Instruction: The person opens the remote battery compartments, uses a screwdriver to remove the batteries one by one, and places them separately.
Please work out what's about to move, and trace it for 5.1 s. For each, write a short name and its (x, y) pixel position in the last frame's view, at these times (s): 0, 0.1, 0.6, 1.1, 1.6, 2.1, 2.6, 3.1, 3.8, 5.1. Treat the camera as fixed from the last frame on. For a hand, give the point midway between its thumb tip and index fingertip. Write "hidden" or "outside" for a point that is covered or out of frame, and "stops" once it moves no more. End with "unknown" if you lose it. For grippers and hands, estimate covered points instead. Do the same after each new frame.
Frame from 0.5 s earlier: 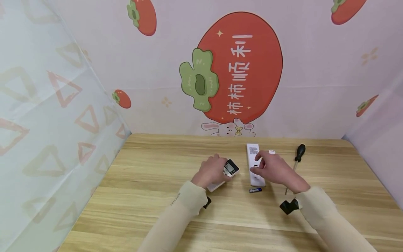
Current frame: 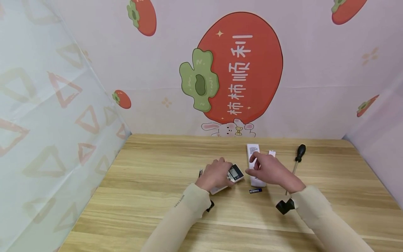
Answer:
left hand: (231, 177) (231, 177) (233, 178) (235, 180) (234, 181) (234, 180) (223, 168) (206, 162) (202, 162) (203, 159)
right hand: (246, 169) (246, 169) (246, 169) (246, 170) (248, 171) (248, 173) (242, 176) (234, 178) (228, 182) (227, 177)

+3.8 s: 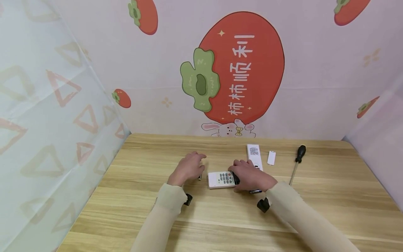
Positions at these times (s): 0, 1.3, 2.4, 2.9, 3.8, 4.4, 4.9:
left hand: (202, 163) (203, 159) (202, 159) (204, 160) (206, 162) (203, 162) (221, 172)
right hand: (228, 182) (227, 177) (221, 177) (221, 180) (229, 177) (249, 170) (251, 170)

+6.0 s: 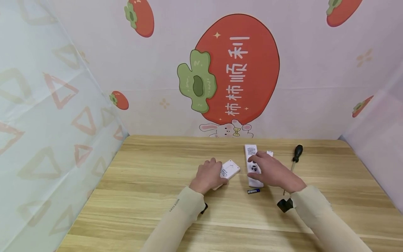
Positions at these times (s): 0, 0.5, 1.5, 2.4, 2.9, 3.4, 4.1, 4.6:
left hand: (221, 177) (224, 176) (226, 175) (197, 157) (194, 157) (194, 155) (195, 155) (208, 160)
right hand: (246, 170) (244, 171) (240, 174) (232, 176) (223, 179) (222, 177) (223, 176) (225, 175)

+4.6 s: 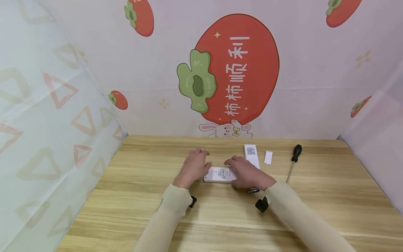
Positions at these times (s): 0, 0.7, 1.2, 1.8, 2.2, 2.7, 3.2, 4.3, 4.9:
small white battery cover: hidden (233, 175) (233, 174) (233, 175) (233, 174) (233, 175) (237, 173) (236, 159) (232, 156)
left hand: (208, 160) (223, 176) stops
right hand: (225, 175) (241, 173) (233, 170) (229, 174) (229, 174) (227, 174) (230, 174) (235, 161) (232, 157)

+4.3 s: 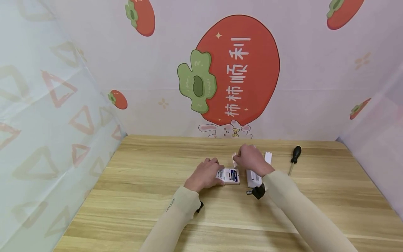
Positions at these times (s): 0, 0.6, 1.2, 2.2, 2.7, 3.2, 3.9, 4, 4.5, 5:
small white battery cover: (236, 160) (232, 157) (229, 159) stops
right hand: (235, 162) (232, 158) (231, 160) (233, 161) (241, 159) (255, 155) (280, 149) (282, 149) (295, 149) (295, 155)

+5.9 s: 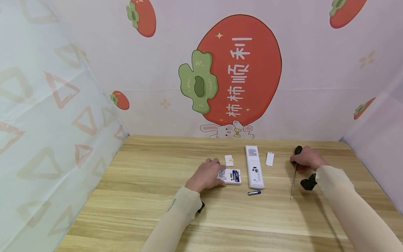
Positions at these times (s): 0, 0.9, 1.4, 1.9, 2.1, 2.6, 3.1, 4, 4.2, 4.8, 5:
black and yellow screwdriver: (296, 163) (297, 159) (295, 151) (288, 145) (286, 146) (280, 144) (278, 147) (274, 149) (274, 150) (271, 155) (270, 156)
right hand: (293, 163) (293, 156) (291, 145) (289, 137) (287, 136) (280, 138) (276, 140) (274, 144) (273, 145) (270, 150) (269, 151)

